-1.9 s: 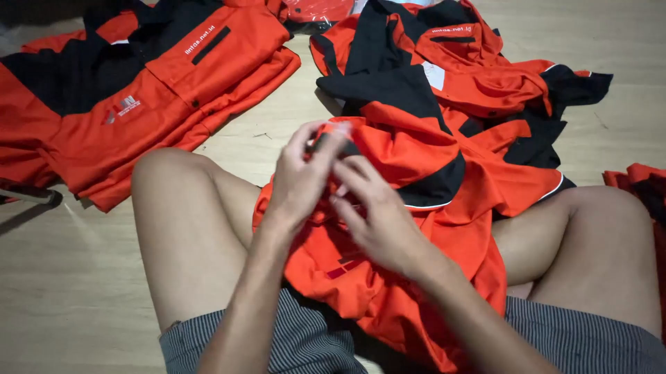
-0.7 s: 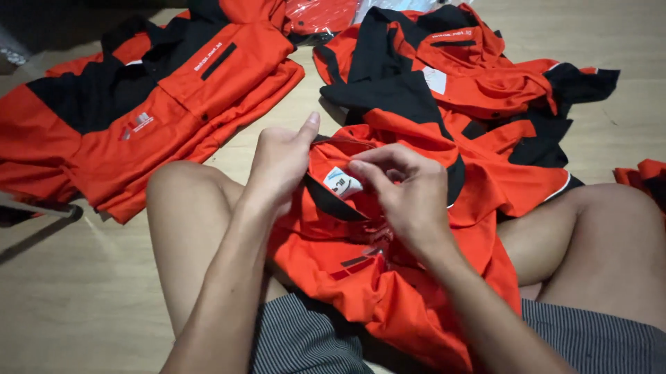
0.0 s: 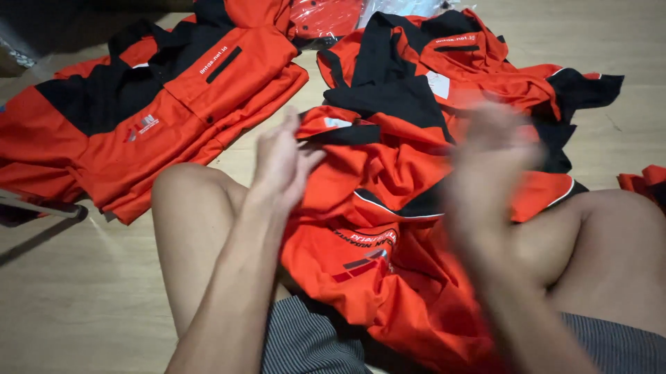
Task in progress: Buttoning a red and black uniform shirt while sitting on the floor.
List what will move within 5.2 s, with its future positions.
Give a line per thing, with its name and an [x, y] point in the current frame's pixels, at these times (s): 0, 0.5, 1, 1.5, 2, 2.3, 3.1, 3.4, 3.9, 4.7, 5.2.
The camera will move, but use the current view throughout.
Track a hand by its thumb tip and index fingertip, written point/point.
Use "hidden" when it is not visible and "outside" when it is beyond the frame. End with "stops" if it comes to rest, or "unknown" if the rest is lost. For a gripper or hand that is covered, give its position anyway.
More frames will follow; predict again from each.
red and black short-sleeved uniform shirt: [395, 223] [403, 222] [426, 211] [404, 193] [432, 192] [448, 194] [399, 114] [399, 124] [410, 134] [422, 154] [417, 163]
left hand: [292, 108]/[312, 116] [262, 220]/[320, 142] [299, 183]/[291, 169] [310, 157]/[279, 179] [319, 202]/[306, 187] [278, 189]/[274, 192] [275, 4]/outside [354, 163]/[299, 156] [331, 125]/[325, 137] [344, 176]/[340, 159] [326, 213]/[287, 196]
right hand: [488, 117]/[467, 119] [442, 331]/[426, 241] [325, 254]/[312, 206] [385, 276]/[404, 186] [552, 198]/[539, 192] [603, 218]/[567, 168] outside [468, 168]/[508, 145] [539, 87]/[510, 108] [507, 205]/[540, 168] [494, 238]/[497, 234]

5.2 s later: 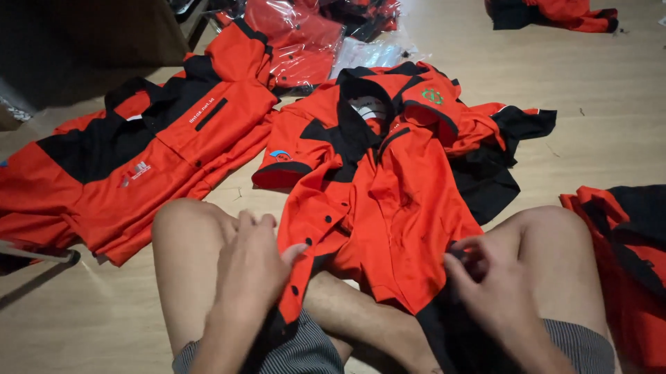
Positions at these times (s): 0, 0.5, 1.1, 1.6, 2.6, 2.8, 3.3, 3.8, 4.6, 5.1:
left hand: [305, 244]/[272, 230] [298, 252]/[315, 254] [364, 228]/[359, 223] [398, 272]/[394, 261] [374, 238]/[369, 227] [372, 240]/[367, 229] [374, 236]/[369, 226] [369, 234]/[366, 223] stops
right hand: [448, 259]/[452, 255] [427, 270]/[427, 275] [396, 272]/[401, 275] [396, 207]/[401, 202] [402, 232]/[414, 219] [400, 235]/[403, 229] [395, 227]/[395, 219] [462, 204]/[451, 215] [445, 194]/[450, 194] [505, 176]/[493, 189]

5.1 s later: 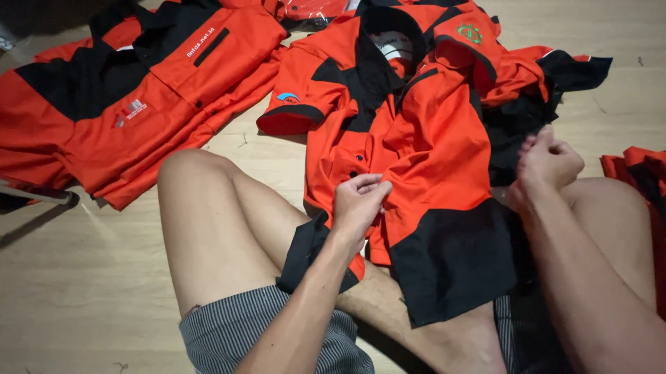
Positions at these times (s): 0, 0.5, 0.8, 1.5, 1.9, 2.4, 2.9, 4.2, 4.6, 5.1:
red and black short-sleeved uniform shirt: [393, 156] [392, 155] [391, 155] [401, 151] [399, 150] [392, 152] [392, 148] [398, 141] [400, 140] [394, 137]
left hand: [388, 185]/[388, 179] [423, 234]/[431, 216] [427, 241]/[432, 225] [424, 227]/[428, 214] [429, 222]/[435, 215] [354, 213]/[322, 154] [347, 83]/[341, 62] [379, 66]/[374, 66] [363, 70]/[363, 71] [329, 50]/[344, 71]
right hand: [549, 127]/[533, 142] [420, 106]/[430, 89] [421, 119]/[427, 113] [485, 80]/[490, 78] [497, 123]/[552, 78] [425, 183]/[463, 161] [452, 146]/[453, 148] [487, 76]/[466, 73] [485, 99]/[477, 100] [442, 127]/[484, 56]

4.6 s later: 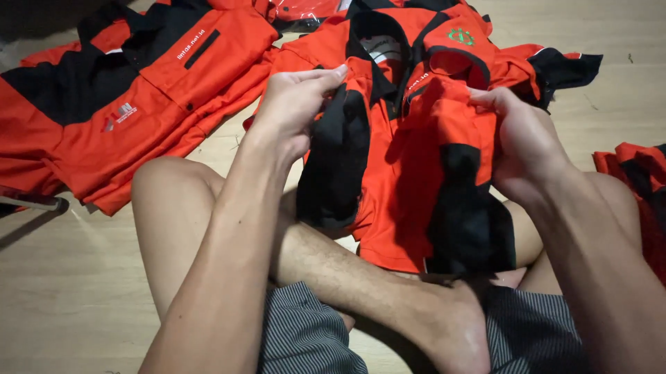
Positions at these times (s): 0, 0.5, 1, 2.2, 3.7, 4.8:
left hand: [351, 70]/[351, 71] [316, 50]/[332, 72] [378, 156]/[372, 119] [377, 139]/[377, 128] [390, 199]/[391, 194] [384, 191]/[386, 190]
right hand: [473, 98]/[466, 99] [431, 126]/[472, 54] [413, 139]/[422, 145] [462, 106]/[463, 103] [392, 200]/[400, 192] [390, 198]/[390, 189]

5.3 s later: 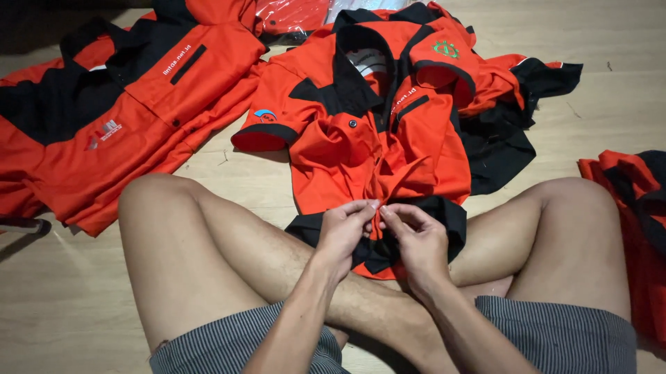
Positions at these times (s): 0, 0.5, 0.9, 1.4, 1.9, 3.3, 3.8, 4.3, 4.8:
left hand: [378, 206]/[381, 204] [384, 208]/[380, 207] [376, 203]/[383, 211] [377, 214]/[379, 211] [374, 213]/[378, 209] [378, 221]/[381, 217] stops
right hand: [382, 211]/[385, 205] [376, 213]/[384, 209] [375, 211]/[378, 207] [382, 212]/[383, 211] [381, 214]/[380, 214] [386, 222]/[386, 218] [389, 226]/[384, 220] [383, 220]/[386, 214] [390, 226]/[388, 219]

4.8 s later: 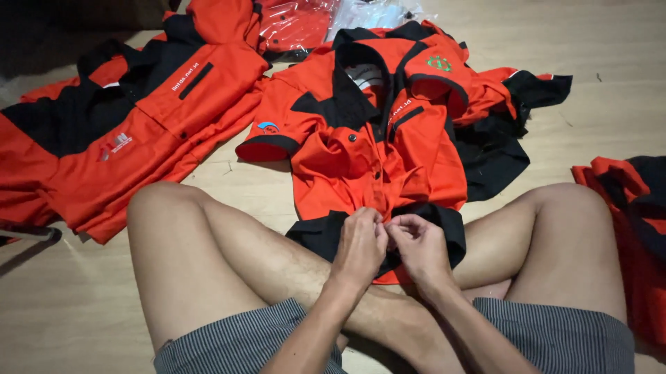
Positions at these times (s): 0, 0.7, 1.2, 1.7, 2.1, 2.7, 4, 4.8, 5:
red and black short-sleeved uniform shirt: [377, 161] [378, 165] [374, 182] stops
left hand: [379, 225]/[381, 224] [384, 233]/[355, 195] [316, 323]/[296, 263] [380, 242]/[368, 232] [377, 202]/[371, 190] [379, 207]/[376, 205] [377, 222]/[377, 219] [380, 217]/[380, 211] [382, 216]/[381, 213]
right hand: [389, 231]/[387, 225] [390, 246]/[396, 211] [440, 286]/[490, 287] [397, 231]/[408, 225] [399, 191]/[404, 184] [378, 210]/[389, 204] [381, 224]/[387, 216] stops

